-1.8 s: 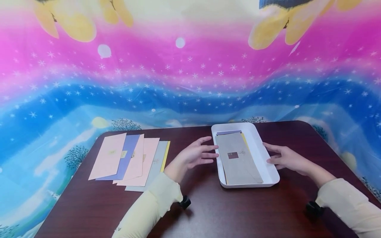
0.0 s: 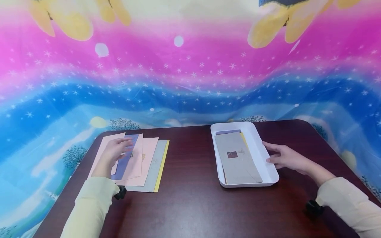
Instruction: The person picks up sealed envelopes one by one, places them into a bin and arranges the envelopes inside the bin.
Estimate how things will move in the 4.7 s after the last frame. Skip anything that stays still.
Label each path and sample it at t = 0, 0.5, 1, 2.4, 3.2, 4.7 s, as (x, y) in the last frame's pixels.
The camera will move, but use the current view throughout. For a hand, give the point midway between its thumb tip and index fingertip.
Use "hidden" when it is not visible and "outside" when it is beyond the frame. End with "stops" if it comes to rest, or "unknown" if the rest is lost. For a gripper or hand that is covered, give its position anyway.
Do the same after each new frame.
pink envelope with gold seal: (104, 145) (104, 145) (108, 154) (114, 157) (116, 160) (116, 152)
left hand: (132, 140) (114, 148) (101, 157) (111, 165) (109, 163) (102, 148)

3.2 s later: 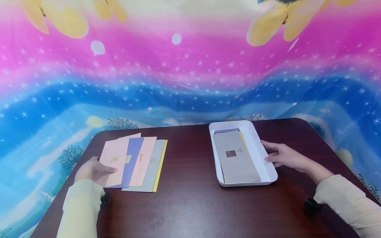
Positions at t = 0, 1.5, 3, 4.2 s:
pink envelope with gold seal: (113, 161) (113, 152) (158, 149) (196, 150)
left hand: (106, 163) (99, 148) (144, 147) (183, 148)

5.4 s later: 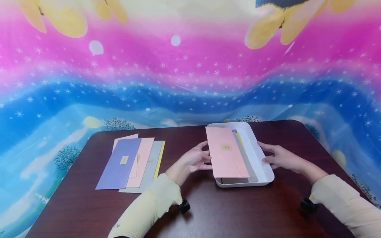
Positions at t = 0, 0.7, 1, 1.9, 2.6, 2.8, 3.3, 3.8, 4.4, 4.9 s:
pink envelope with gold seal: (226, 151) (230, 154) (229, 154) (234, 156) stops
left hand: (212, 150) (218, 150) (218, 151) (213, 143) (189, 131) (177, 130) (149, 138) (131, 144) (118, 161) (116, 167)

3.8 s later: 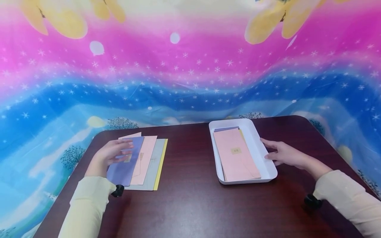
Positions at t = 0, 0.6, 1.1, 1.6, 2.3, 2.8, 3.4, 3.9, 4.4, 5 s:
purple envelope with gold seal: (124, 164) (124, 161) (125, 161) (125, 161) (127, 161) (127, 157) (130, 151) (139, 146) (160, 143) (185, 140)
left hand: (134, 143) (121, 159) (119, 165) (119, 166) (118, 165) (121, 151) (122, 145) (129, 141) (150, 139) (175, 139)

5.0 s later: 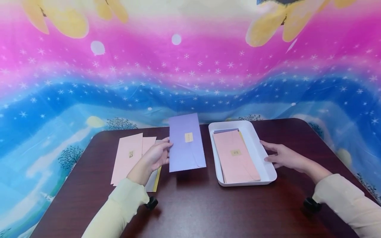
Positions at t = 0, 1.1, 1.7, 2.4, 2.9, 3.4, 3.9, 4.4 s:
purple envelope with gold seal: (186, 141) (219, 148) (226, 150) (230, 153) (231, 154) (234, 156) stops
left hand: (175, 140) (210, 150) (217, 151) (223, 151) (221, 152) (219, 152) (212, 146) (192, 142)

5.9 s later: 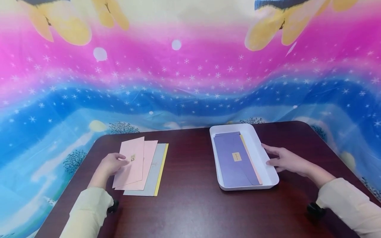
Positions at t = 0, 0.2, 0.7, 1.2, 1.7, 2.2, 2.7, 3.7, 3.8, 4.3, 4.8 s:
pink envelope with gold seal: (130, 161) (130, 161) (130, 162) (133, 162) (134, 163) (134, 164) (132, 162) (132, 157) (134, 157) (147, 152) (162, 149)
left hand: (127, 161) (125, 164) (125, 165) (129, 166) (130, 165) (129, 165) (125, 160) (126, 152) (127, 151) (140, 144) (155, 141)

